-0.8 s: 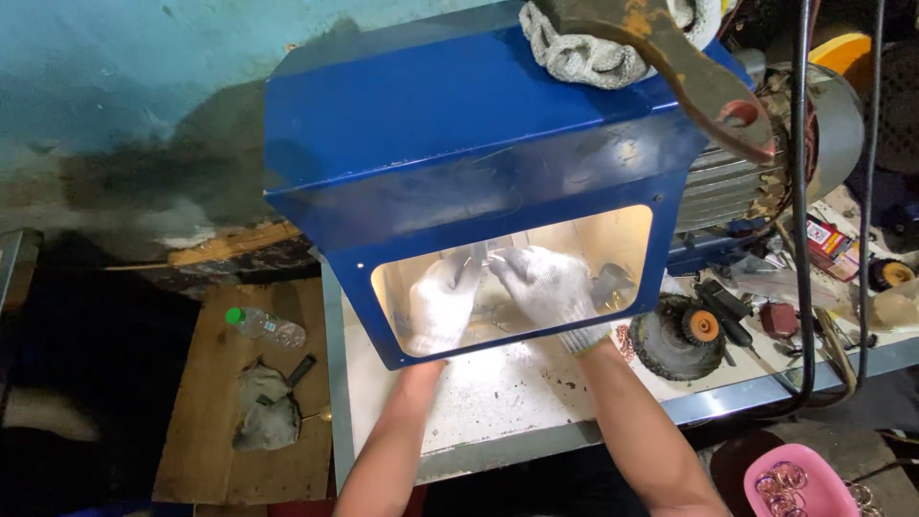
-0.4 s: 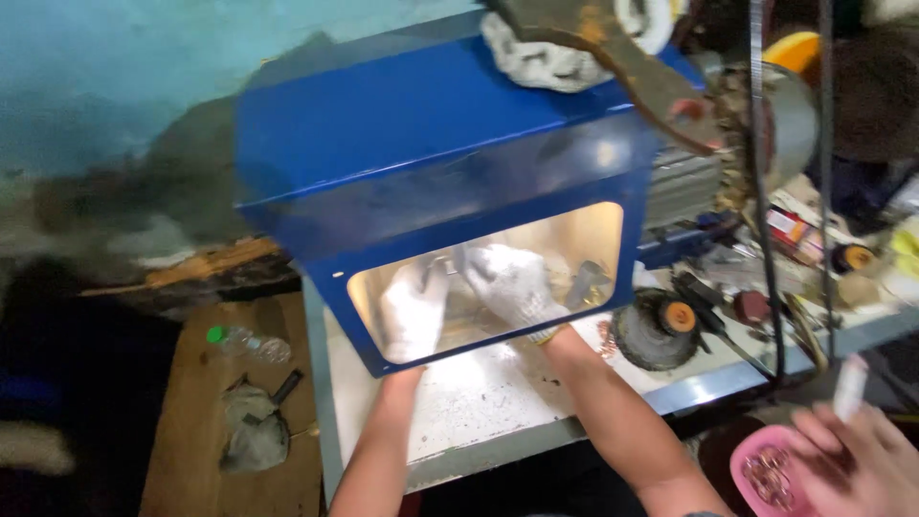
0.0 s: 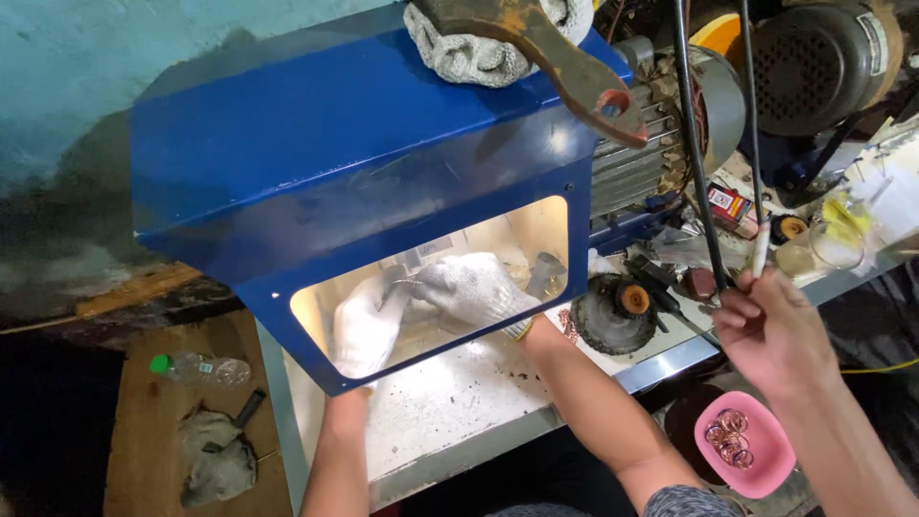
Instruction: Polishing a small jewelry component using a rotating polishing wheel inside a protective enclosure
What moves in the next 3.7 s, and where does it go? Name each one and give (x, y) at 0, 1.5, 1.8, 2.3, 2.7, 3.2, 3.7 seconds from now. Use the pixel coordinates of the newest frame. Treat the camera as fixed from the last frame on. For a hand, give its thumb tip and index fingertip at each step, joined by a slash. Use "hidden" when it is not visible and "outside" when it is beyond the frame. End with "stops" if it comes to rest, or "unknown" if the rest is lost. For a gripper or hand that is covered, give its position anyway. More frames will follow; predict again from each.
small metal jewelry piece: (406, 281) (424, 268) (415, 271) (408, 282) (417, 269) (409, 274) (399, 270)
left hand: (404, 278)/(398, 275) (422, 276)/(413, 257) (404, 280)/(383, 259) (412, 275)/(409, 275) (407, 256)/(404, 264) (407, 270)/(400, 273) (390, 268)/(389, 269)
right hand: (423, 295)/(426, 285) (426, 270)/(435, 268) (414, 264)/(428, 272) (413, 282)/(419, 279) (427, 263)/(433, 264) (421, 278)/(426, 276) (417, 267)/(432, 271)

